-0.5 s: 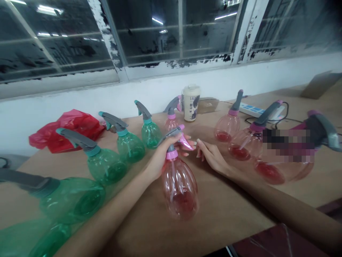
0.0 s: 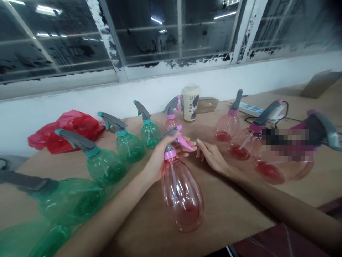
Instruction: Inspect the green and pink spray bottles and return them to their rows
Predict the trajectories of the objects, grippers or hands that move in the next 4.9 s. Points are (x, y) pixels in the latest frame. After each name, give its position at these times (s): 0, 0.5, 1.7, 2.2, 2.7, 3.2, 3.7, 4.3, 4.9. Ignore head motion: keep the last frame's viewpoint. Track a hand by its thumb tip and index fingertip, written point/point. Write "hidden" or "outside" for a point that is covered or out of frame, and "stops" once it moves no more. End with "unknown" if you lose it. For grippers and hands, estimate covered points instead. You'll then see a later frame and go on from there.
pink spray bottle: (180, 184) (180, 183) (173, 165) (200, 140) (194, 127) stops
pink spray bottle: (228, 123) (228, 123) (228, 123) (228, 123) (228, 123) (228, 123) (228, 123) (228, 119) (229, 154)
pink spray bottle: (287, 158) (287, 158) (287, 158) (287, 158) (287, 158) (287, 158) (287, 158) (290, 154) (307, 156)
left hand: (179, 134)/(188, 140) (174, 132)/(184, 135) (184, 139)/(184, 136) (202, 164)/(191, 137) (232, 233)/(231, 221) (219, 207)/(221, 199) (236, 148)/(234, 143) (239, 124)/(223, 111) (242, 173)/(221, 150)
right hand: (198, 142)/(195, 153) (198, 142)/(195, 152) (181, 192)/(179, 155) (196, 152)/(199, 132) (190, 139)/(194, 120) (227, 150)/(227, 146) (279, 170)/(319, 148) (272, 159)/(300, 147) (290, 164)/outside

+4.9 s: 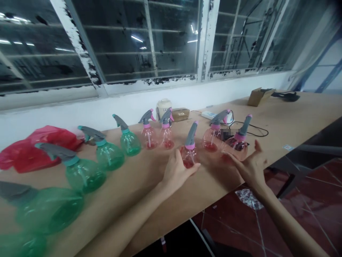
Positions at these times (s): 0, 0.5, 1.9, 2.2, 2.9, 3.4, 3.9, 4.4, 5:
pink spray bottle: (189, 152) (159, 188) hidden (142, 190) (142, 191) (139, 211) (132, 228) (135, 251) (137, 254)
pink spray bottle: (213, 136) (215, 137) (198, 146) stops
pink spray bottle: (236, 146) (236, 146) (236, 146) (236, 147) (223, 160) stops
left hand: (198, 165)/(185, 150) (168, 201)/(154, 186) unknown
right hand: (227, 154)/(256, 141) (203, 142)/(222, 127) (240, 155)/(267, 143) (228, 151)/(241, 143) unknown

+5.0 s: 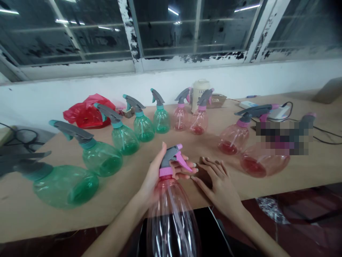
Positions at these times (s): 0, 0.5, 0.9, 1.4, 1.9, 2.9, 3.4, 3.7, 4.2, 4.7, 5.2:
pink spray bottle: (172, 211) (177, 211) (176, 206) (174, 210) (179, 212) (184, 217) (176, 206) (178, 202) (185, 160) (202, 137) (209, 127)
left hand: (165, 145)/(187, 160) (184, 157)/(200, 166) (176, 151)/(194, 158) (176, 153)/(190, 166) (183, 155)/(201, 163) (192, 166)/(205, 168) (173, 145)/(189, 151) (177, 138)/(196, 143) (193, 120)/(199, 126) (208, 145)/(200, 128) (216, 133)/(204, 119)
right hand: (195, 179)/(197, 166) (198, 180)/(198, 165) (196, 178)/(198, 165) (196, 179)/(198, 165) (198, 179)/(198, 166) (198, 179)/(198, 166) (195, 180)/(197, 166) (200, 177)/(198, 166) (181, 192)/(188, 150) (194, 156)/(208, 130) (253, 184)/(250, 182)

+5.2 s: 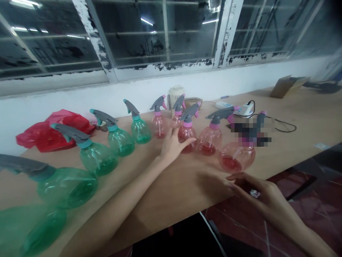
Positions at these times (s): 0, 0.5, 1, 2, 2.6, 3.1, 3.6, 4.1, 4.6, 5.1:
pink spray bottle: (186, 133) (195, 128) (199, 125) (197, 130) stops
pink spray bottle: (211, 136) (211, 136) (211, 136) (223, 135) (159, 174) (160, 173) (156, 170) (147, 188) (148, 192) (143, 201)
pink spray bottle: (239, 153) (241, 152) (240, 148) (251, 149) (236, 151) (224, 154) stops
left hand: (194, 139)/(182, 126) (203, 133)/(190, 122) (205, 129)/(192, 120) (237, 135)/(217, 129) (171, 181)/(152, 164) (171, 178)/(153, 163) (145, 144)/(150, 143) (141, 159)/(148, 145) (145, 164)/(152, 148) (140, 152)/(143, 159)
right hand: (229, 187)/(228, 183) (233, 170)/(256, 146) (230, 157)/(243, 138) (243, 158)/(251, 141) unknown

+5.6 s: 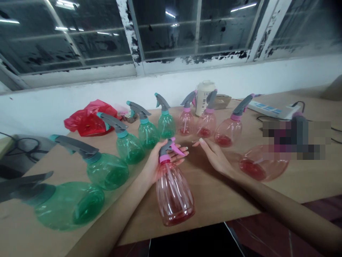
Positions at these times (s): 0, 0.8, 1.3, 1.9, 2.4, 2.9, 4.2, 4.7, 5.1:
pink spray bottle: (173, 187) (170, 184) (174, 186) (173, 180) (174, 182) (174, 179) (200, 161) (249, 146) (254, 142)
pink spray bottle: (267, 158) (267, 158) (267, 158) (267, 158) (267, 158) (267, 158) (275, 158) (253, 161) (234, 163)
left hand: (168, 140)/(179, 145) (165, 139)/(177, 145) (169, 142)/(181, 147) (164, 139)/(174, 143) (166, 140)/(177, 145) (165, 135)/(175, 139) (206, 175)/(196, 149) (256, 160)/(239, 140) (263, 155)/(246, 136)
right hand: (201, 142)/(195, 148) (203, 141)/(197, 148) (203, 142)/(197, 147) (202, 143)/(198, 149) (201, 144)/(197, 149) (199, 156)/(199, 154) (258, 168)/(280, 147) unknown

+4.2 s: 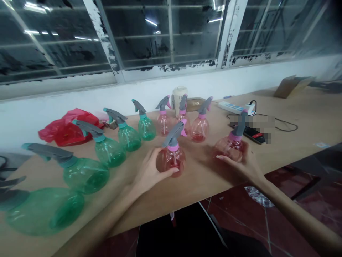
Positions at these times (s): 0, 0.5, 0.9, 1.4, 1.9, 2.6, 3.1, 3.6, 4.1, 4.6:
pink spray bottle: (172, 157) (212, 141) (216, 137) (214, 139) stops
pink spray bottle: (230, 148) (213, 152) (197, 155) (177, 160) (150, 164) (150, 179) (149, 180) (149, 183) stops
left hand: (176, 168)/(168, 147) (215, 151)/(204, 136) (220, 147)/(209, 133) (158, 146)/(166, 138) (147, 136)/(147, 131) (144, 145)/(153, 146) stops

